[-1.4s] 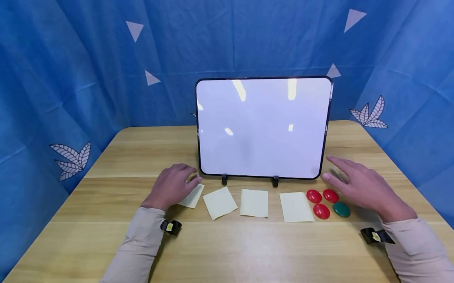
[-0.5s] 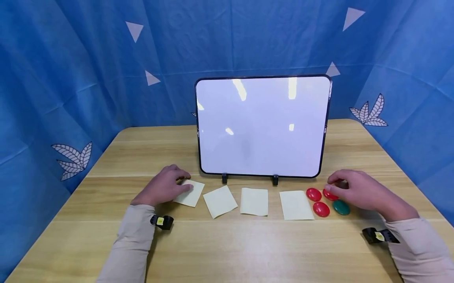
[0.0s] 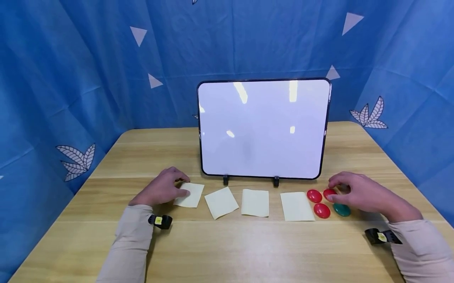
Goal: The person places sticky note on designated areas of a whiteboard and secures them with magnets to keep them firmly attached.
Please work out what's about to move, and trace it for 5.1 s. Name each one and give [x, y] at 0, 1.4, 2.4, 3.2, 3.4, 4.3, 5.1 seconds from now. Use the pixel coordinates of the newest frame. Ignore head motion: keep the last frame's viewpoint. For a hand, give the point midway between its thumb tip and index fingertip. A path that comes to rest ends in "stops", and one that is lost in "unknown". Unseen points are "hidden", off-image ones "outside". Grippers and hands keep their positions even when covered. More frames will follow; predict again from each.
pale yellow sticky note: [189, 195] [190, 184] [192, 183] [189, 179] [187, 178] [194, 178] [199, 175]
left hand: [186, 189] [188, 175] [187, 174] [182, 167] [180, 168] [184, 169] [188, 167]

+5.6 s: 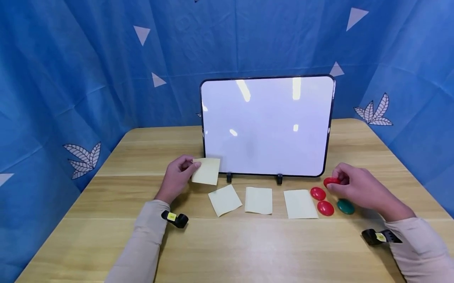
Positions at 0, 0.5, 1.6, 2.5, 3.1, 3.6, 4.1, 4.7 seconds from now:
pale yellow sticky note: [206, 171] [208, 166] [215, 155] [212, 143] [215, 141] stops
round red magnet: [331, 182] [330, 182] [327, 183] [326, 184] [326, 182] [315, 179] [298, 172] [276, 161]
left hand: [195, 163] [197, 156] [204, 146] [200, 135] [203, 132] stops
right hand: [328, 185] [327, 184] [326, 183] [326, 184] [325, 181] [316, 178] [298, 172] [275, 160]

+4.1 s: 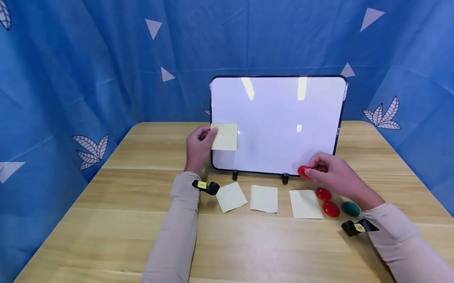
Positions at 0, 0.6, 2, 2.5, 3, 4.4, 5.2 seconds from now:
round red magnet: [305, 172] [283, 160] [248, 145] [240, 139] [231, 135] [224, 124] [223, 122]
right hand: [305, 172] [282, 159] [248, 143] [238, 140] [230, 137] [220, 125] [219, 124]

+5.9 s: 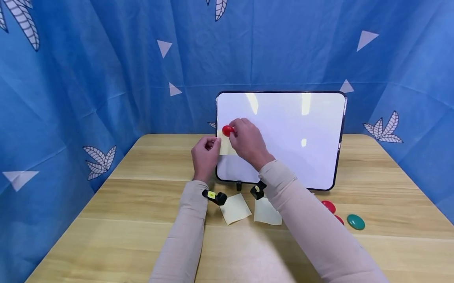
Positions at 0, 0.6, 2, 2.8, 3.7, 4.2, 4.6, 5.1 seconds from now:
right hand: [226, 132] [227, 130] [227, 129] [237, 138] [261, 153] [278, 158] [289, 172] [306, 180]

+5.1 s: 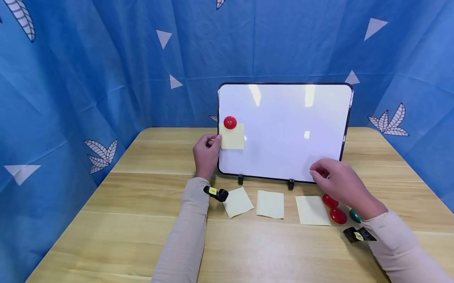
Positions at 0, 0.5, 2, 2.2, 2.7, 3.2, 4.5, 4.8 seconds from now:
left hand: [216, 135] [216, 136] [221, 143] [223, 144] [241, 155] [251, 174] [232, 187] [231, 191]
right hand: [309, 175] [320, 185] [325, 198] [326, 198] [325, 201] stops

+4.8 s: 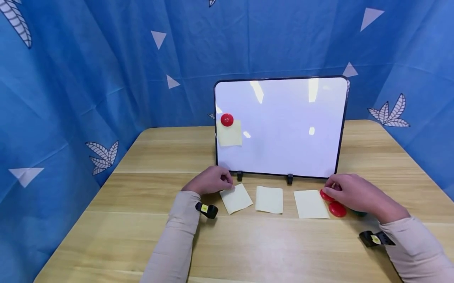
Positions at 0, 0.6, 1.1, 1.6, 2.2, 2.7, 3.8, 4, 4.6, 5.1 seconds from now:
pale yellow sticky note: [236, 199] [236, 199] [235, 198] [235, 198] [235, 197] [236, 195] [245, 180] [245, 174] [244, 169] [245, 167]
left hand: [230, 188] [230, 193] [231, 193] [231, 193] [231, 192] [232, 188] [234, 179] [234, 173] [234, 169] [234, 167]

